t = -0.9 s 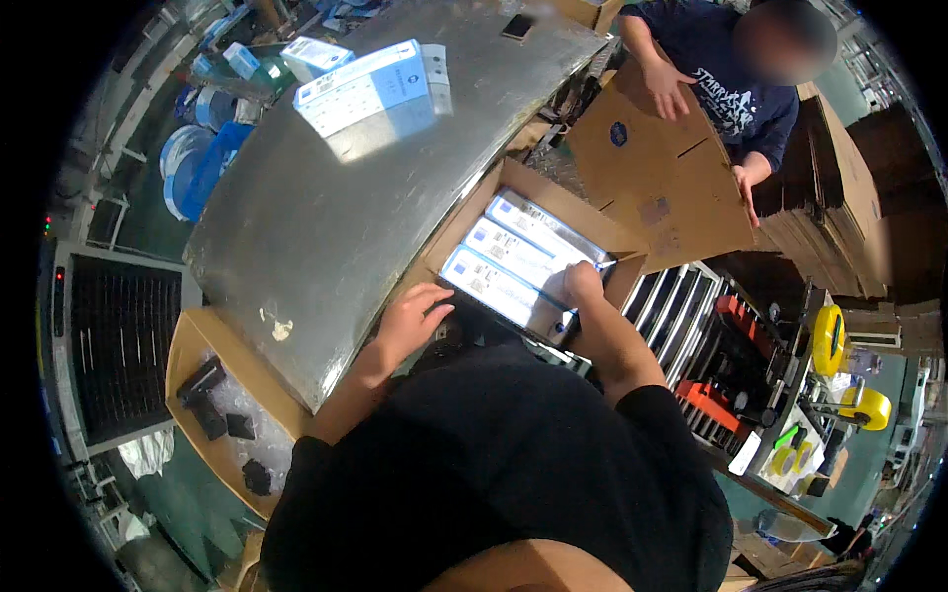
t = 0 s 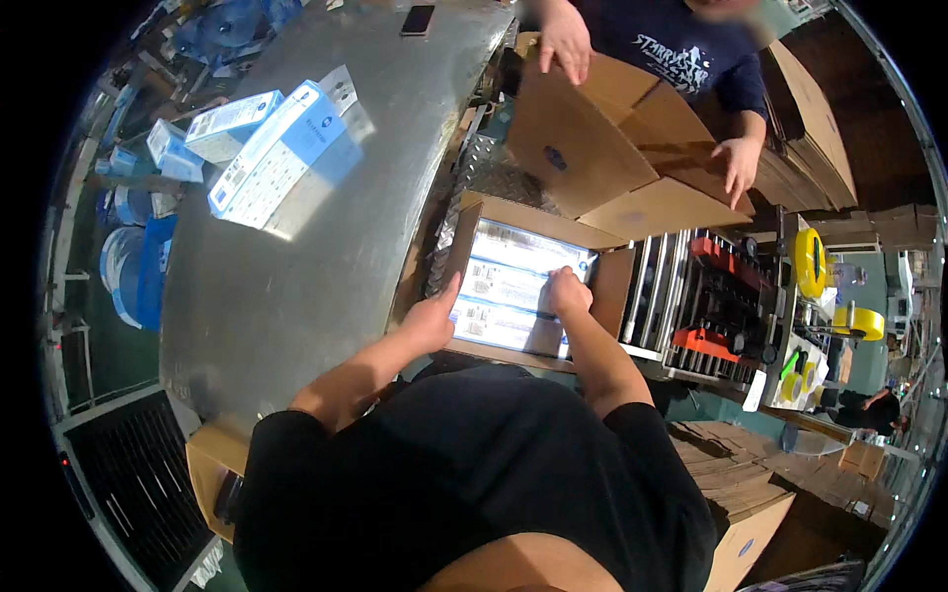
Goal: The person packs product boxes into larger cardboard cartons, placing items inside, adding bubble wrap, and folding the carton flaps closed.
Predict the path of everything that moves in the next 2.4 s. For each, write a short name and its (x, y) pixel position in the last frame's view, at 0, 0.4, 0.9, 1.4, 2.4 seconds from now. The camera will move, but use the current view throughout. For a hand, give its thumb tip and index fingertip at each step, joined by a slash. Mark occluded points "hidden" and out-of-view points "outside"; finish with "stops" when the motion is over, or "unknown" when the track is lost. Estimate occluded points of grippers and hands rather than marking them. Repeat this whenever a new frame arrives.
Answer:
brown cardboard carton packed with product boxes: (530, 289) (539, 295) (514, 291) (635, 276) (721, 285)
left hand: (445, 320)/(454, 273) (460, 366)/(483, 303) (458, 305)/(437, 269) (600, 323)/(590, 267) (631, 331)/(635, 314)
right hand: (555, 273)/(563, 278) (610, 297)/(625, 291) (538, 333)/(554, 299) (639, 298)/(655, 273) (720, 457)/(745, 458)

